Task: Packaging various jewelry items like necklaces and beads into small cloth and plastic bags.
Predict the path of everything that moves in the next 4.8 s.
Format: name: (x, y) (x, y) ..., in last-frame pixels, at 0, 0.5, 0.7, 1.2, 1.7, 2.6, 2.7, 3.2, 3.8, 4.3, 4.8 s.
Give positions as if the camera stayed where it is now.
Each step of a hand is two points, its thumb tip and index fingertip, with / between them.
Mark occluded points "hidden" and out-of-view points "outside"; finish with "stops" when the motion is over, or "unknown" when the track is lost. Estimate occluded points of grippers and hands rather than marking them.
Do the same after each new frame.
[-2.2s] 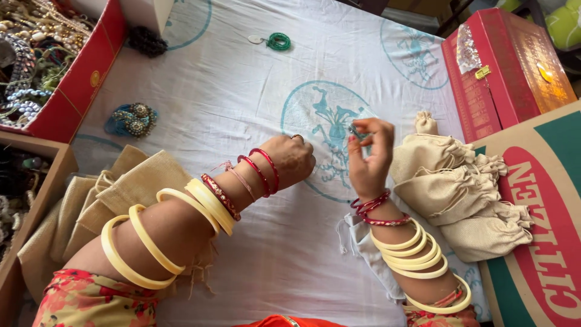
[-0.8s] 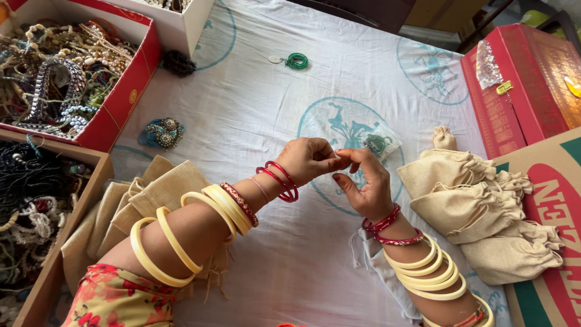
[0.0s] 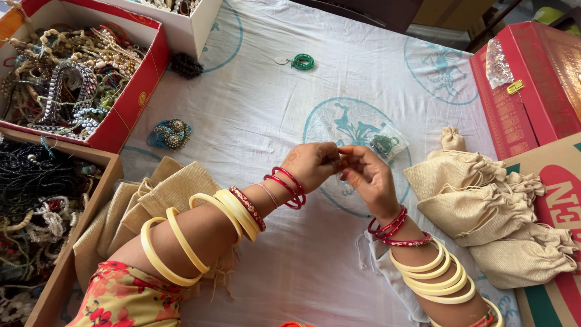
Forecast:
small clear zip bag: (343, 171) (338, 172) (336, 170) (337, 169) (340, 165) (343, 170) (340, 168) (336, 155) (330, 159) (326, 159) (336, 157)
left hand: (344, 164)/(335, 164) (342, 164)/(330, 167) (337, 160)/(330, 163) (338, 158)/(330, 162) (331, 169)/(322, 170) (345, 187)/(346, 151) (344, 180)/(342, 151) (333, 161)/(337, 114) (322, 163)/(328, 115) (324, 188)/(326, 139) (330, 166)/(345, 125)
right hand: (346, 170)/(342, 151) (340, 172)/(339, 165) (336, 170)/(335, 169) (343, 163)/(339, 162) (346, 159)/(352, 156) (344, 162)/(345, 154) (345, 162)/(347, 153) (341, 164)/(344, 147) (340, 162)/(341, 158) (333, 166)/(334, 155) (337, 170)/(334, 158)

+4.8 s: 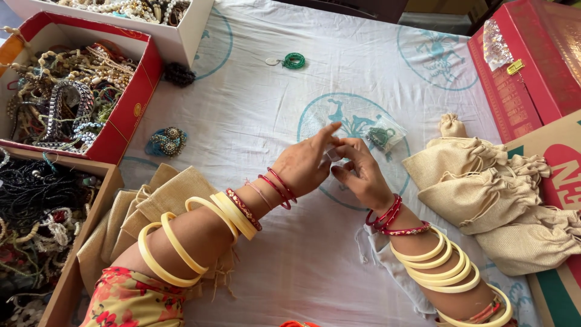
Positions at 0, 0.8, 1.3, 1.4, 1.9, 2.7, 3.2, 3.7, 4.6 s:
green beaded bracelet with tag: (294, 62) (294, 62) (307, 61) (307, 62) (309, 58) (332, 137) hidden hidden (347, 144)
small clear zip bag: (331, 155) (330, 160) (332, 149) (331, 149) (335, 149) (338, 153) (330, 168) (330, 169) (344, 145)
left hand: (326, 164)/(338, 122) (307, 91)/(302, 65) (307, 62)/(311, 55) (301, 62)/(305, 58) (312, 58)/(310, 55) (331, 140)/(336, 131) (325, 155)/(322, 152) (332, 160)/(337, 143) (340, 159)/(338, 139)
right hand: (334, 168)/(330, 156) (337, 156)/(341, 150) (338, 153)/(342, 143) (339, 153)/(342, 144) (344, 152)/(348, 144) (334, 156)/(332, 149) (331, 162)/(328, 155) (332, 162)/(330, 157) (349, 149)/(356, 152)

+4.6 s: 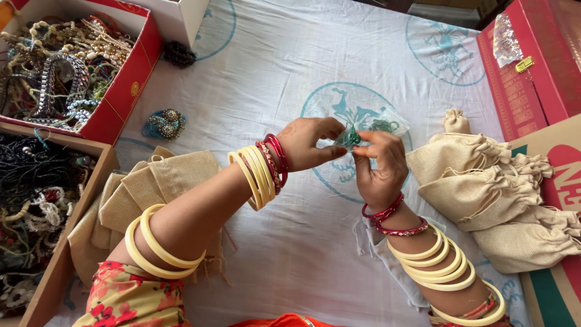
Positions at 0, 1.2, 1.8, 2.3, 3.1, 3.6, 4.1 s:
green beaded bracelet with tag: (350, 138) (339, 148) (340, 153) (338, 153) stops
small clear zip bag: (348, 139) (334, 146) (322, 144) (320, 148) stops
left hand: (342, 153)/(341, 132) (342, 160)/(353, 113) (345, 149)/(352, 103) (342, 153)/(341, 121) (336, 150)/(334, 144) (338, 151)/(339, 145) (338, 138)/(343, 136)
right hand: (353, 144)/(359, 146) (360, 155)/(362, 136) (352, 154)/(337, 147) (348, 150)/(340, 147) (349, 149)/(351, 144) (348, 147)/(351, 142) (349, 151)/(348, 146)

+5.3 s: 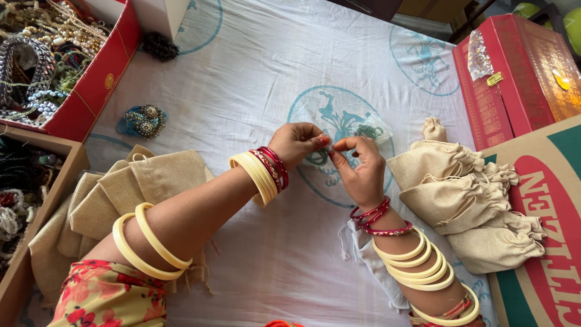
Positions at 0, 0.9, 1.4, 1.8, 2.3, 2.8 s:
green beaded bracelet with tag: (317, 156) (355, 146) stops
small clear zip bag: (319, 153) (359, 142) (371, 141) stops
left hand: (325, 138)/(327, 141) (321, 129)/(317, 122) (197, 30)/(191, 27) (173, 46)/(171, 26) (175, 52)/(178, 45) (302, 173)/(308, 169)
right hand: (333, 152)/(337, 147) (372, 138)/(372, 128) (370, 133)/(373, 119) (339, 141)/(336, 137) (342, 142)/(338, 138) (336, 141)/(334, 138)

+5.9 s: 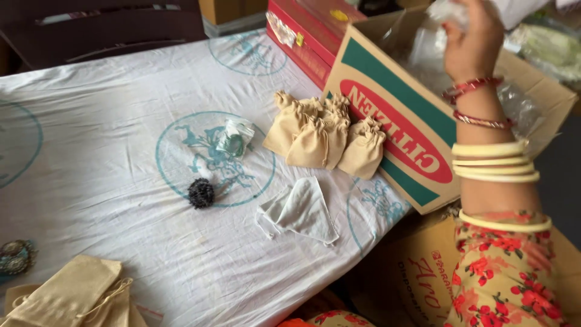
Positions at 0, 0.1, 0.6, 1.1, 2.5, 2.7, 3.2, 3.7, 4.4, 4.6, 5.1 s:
bunch of clear plastic bags: (448, 16) (445, 20) (208, 171) (252, 138) hidden hidden hidden (224, 155) stops
second small clear zip bag: hidden hidden hidden (200, 180) (225, 166) (210, 161) (218, 176) (218, 183) (214, 178) (218, 179) (227, 182)
right hand: (438, 37)/(441, 17) (430, 32)/(437, 7) (226, 161)/(217, 138) (262, 143)/(256, 126) (231, 155)/(225, 150) (228, 154)/(221, 139) (222, 173)/(222, 163) (215, 187)/(216, 170) (224, 173)/(224, 167) (224, 171)/(219, 159) (224, 171)/(223, 166)

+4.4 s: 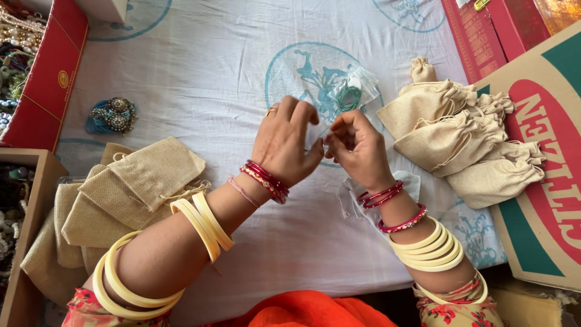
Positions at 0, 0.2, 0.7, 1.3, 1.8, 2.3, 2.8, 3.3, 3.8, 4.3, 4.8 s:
black beaded bracelet bundle: hidden hidden hidden hidden (339, 135) (359, 121) (341, 131) (330, 144) (319, 142) (326, 137) (326, 120)
second small clear zip bag: (319, 138) (322, 141) (329, 148) (308, 106) (314, 121) (330, 137) (325, 144) (320, 152) (313, 151) (318, 146) (322, 135)
left hand: (320, 144)/(313, 124) (331, 166)/(338, 109) (331, 157)/(330, 110) (311, 120)/(312, 75) (314, 139)/(316, 95) (336, 158)/(332, 118) (335, 156)/(333, 116) (332, 163)/(336, 117) (321, 164)/(321, 103) (325, 163)/(333, 106) (332, 143)/(337, 140)
right hand: (330, 136)/(333, 130) (332, 134)/(332, 119) (330, 134)/(332, 128) (298, 157)/(291, 135) (333, 143)/(329, 129) (375, 120)/(379, 101) (340, 138)/(343, 114) (334, 147)/(340, 120) (325, 157)/(326, 134) (329, 152)/(334, 130) (330, 142)/(337, 130)

